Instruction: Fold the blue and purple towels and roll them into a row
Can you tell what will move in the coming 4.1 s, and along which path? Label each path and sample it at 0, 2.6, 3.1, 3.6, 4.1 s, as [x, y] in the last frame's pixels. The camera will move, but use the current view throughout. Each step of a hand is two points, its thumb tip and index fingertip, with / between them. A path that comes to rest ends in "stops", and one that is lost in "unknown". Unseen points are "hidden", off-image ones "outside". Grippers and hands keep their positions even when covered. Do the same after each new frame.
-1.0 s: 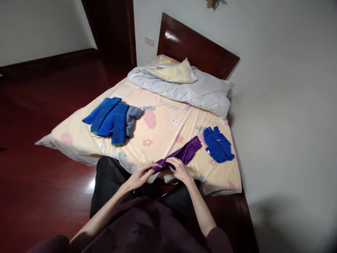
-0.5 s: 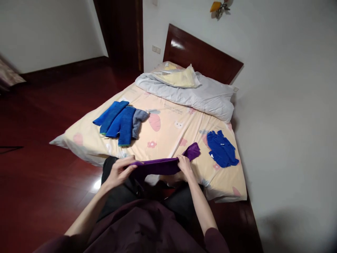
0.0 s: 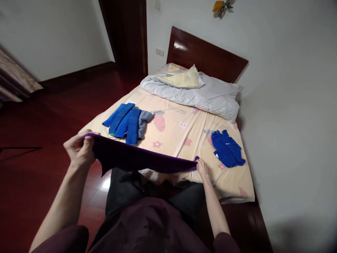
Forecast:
purple towel: [138, 159] [180, 143] [180, 149] [180, 150] [177, 151]
right hand: [199, 164]/[195, 163] [223, 171]/[220, 168] [220, 183]/[218, 181] [219, 179]/[216, 175] [216, 159]/[214, 155]

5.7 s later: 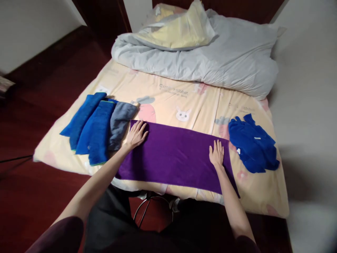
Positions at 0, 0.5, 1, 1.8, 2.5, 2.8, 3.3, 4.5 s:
left hand: [146, 132]/[146, 123] [146, 140]/[142, 129] [136, 166]/[135, 154] [171, 157]/[174, 148] [131, 156]/[128, 145] [141, 152]/[140, 141] [143, 128]/[140, 119] [127, 185]/[123, 172]
right hand: [212, 146]/[215, 139] [214, 151]/[219, 143] [217, 176]/[221, 167] [174, 157]/[176, 148] [231, 173]/[235, 166] [219, 158]/[223, 150] [219, 143]/[225, 137] [227, 199]/[228, 188]

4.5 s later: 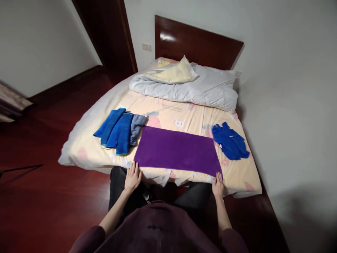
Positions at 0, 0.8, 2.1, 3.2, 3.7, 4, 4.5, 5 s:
purple towel: [177, 150] [177, 150] [177, 150] [178, 150] [180, 150] [185, 151] [189, 142] [185, 128]
left hand: [141, 172]/[137, 162] [140, 179]/[139, 168] [179, 143]/[181, 141] [182, 131]/[183, 130] [182, 126]/[184, 125] [182, 123]/[184, 121] [176, 108]/[174, 108] [157, 100]/[156, 93]
right hand: [215, 178]/[216, 172] [178, 177]/[178, 176] [178, 169]/[176, 167] [177, 170]/[173, 168] [180, 176]/[178, 174] [192, 176]/[190, 178] [224, 153]/[221, 151] [231, 124]/[233, 123]

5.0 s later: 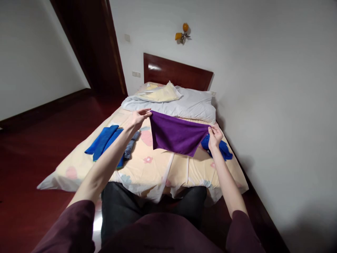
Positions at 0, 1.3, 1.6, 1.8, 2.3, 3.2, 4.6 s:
purple towel: [176, 134] [168, 141] [169, 129] [166, 145] [165, 155] [164, 158] [164, 158]
left hand: [153, 114]/[151, 110] [146, 121]/[143, 119] [144, 124]/[141, 120] [142, 153]/[140, 150] [144, 170]/[142, 168] [149, 156]/[146, 158] [159, 149]/[159, 144]
right hand: [209, 127]/[211, 127] [194, 129]/[197, 127] [195, 132]/[198, 130] [188, 154]/[192, 154] [183, 171]/[186, 170] [182, 160]/[185, 161] [170, 150]/[171, 146]

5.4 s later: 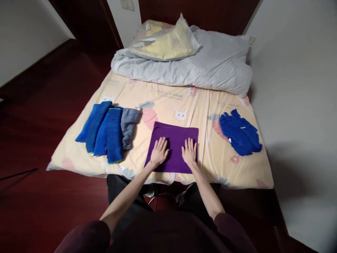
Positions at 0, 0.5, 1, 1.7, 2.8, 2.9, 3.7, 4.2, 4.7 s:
left hand: [167, 150]/[167, 141] [151, 163]/[149, 152] [143, 175]/[145, 166] [146, 167]/[152, 163] [147, 159]/[147, 158] [145, 161]/[146, 160] [145, 164]/[145, 164] [146, 164]/[145, 163] [152, 173]/[154, 164]
right hand: [182, 148]/[185, 140] [190, 166]/[193, 157] [198, 178]/[196, 172] [196, 169]/[191, 164] [197, 167]/[197, 167] [197, 168]/[197, 169] [196, 170]/[196, 169] [196, 169]/[196, 170] [190, 176]/[187, 169]

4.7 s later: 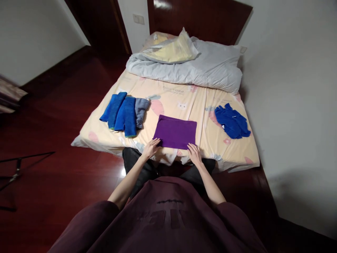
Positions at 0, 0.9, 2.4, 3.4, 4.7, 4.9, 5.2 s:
left hand: [159, 147]/[161, 141] [155, 146]/[159, 145] [153, 142]/[153, 141] [153, 143]/[153, 143] [160, 149]/[164, 142] [157, 146]/[163, 142] [152, 146]/[160, 141]
right hand: [189, 150]/[187, 145] [191, 151]/[187, 149] [192, 147]/[193, 146] [192, 147]/[193, 149] [188, 151]/[186, 146] [191, 151]/[186, 145] [193, 150]/[189, 145]

